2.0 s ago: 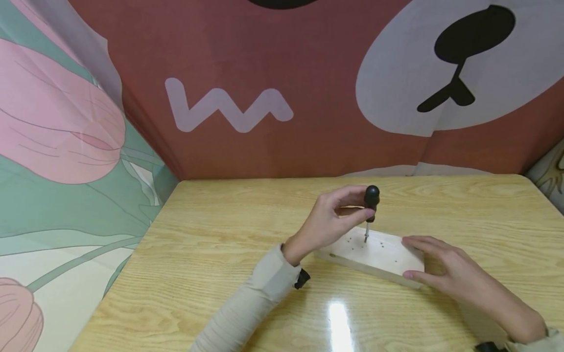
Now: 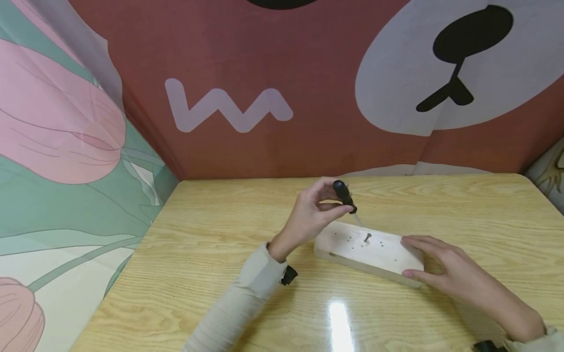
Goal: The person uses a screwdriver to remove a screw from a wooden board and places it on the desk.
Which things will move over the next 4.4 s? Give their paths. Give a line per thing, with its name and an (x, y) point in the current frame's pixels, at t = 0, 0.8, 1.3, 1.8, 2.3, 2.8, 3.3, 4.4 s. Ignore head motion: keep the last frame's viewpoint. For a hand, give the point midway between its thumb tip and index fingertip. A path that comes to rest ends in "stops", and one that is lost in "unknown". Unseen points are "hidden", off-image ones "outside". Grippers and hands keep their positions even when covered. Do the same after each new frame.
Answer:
black-handled screwdriver: (349, 202) (336, 203) (330, 201) (325, 201) (321, 201) (318, 201) (316, 202) (304, 200)
small metal screw: (368, 238) (368, 238) (368, 238) (365, 238) (364, 238) (364, 238) (372, 231) (401, 225)
left hand: (353, 200) (340, 202) (336, 200) (330, 201) (326, 202) (322, 203) (316, 204) (301, 205)
right hand: (405, 258) (387, 250) (375, 244) (366, 240) (365, 240) (366, 238) (373, 234) (406, 228)

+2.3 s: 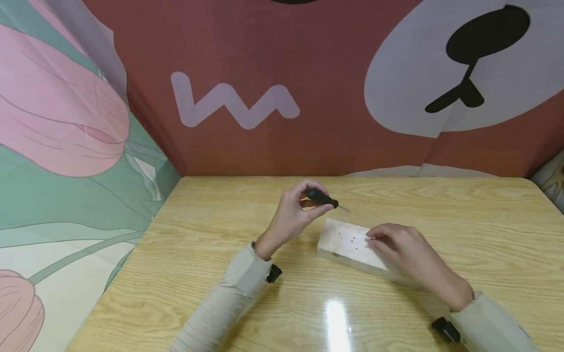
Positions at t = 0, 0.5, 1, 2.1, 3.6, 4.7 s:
black-handled screwdriver: (327, 200) (325, 201) (322, 202) (309, 200) (293, 199) (290, 206)
small metal screw: (369, 239) (370, 239) (377, 232) (407, 227) (430, 229) (431, 237)
left hand: (332, 202) (328, 202) (321, 203) (307, 205) (295, 200) (290, 208)
right hand: (370, 241) (372, 239) (378, 235) (412, 230) (435, 230) (439, 239)

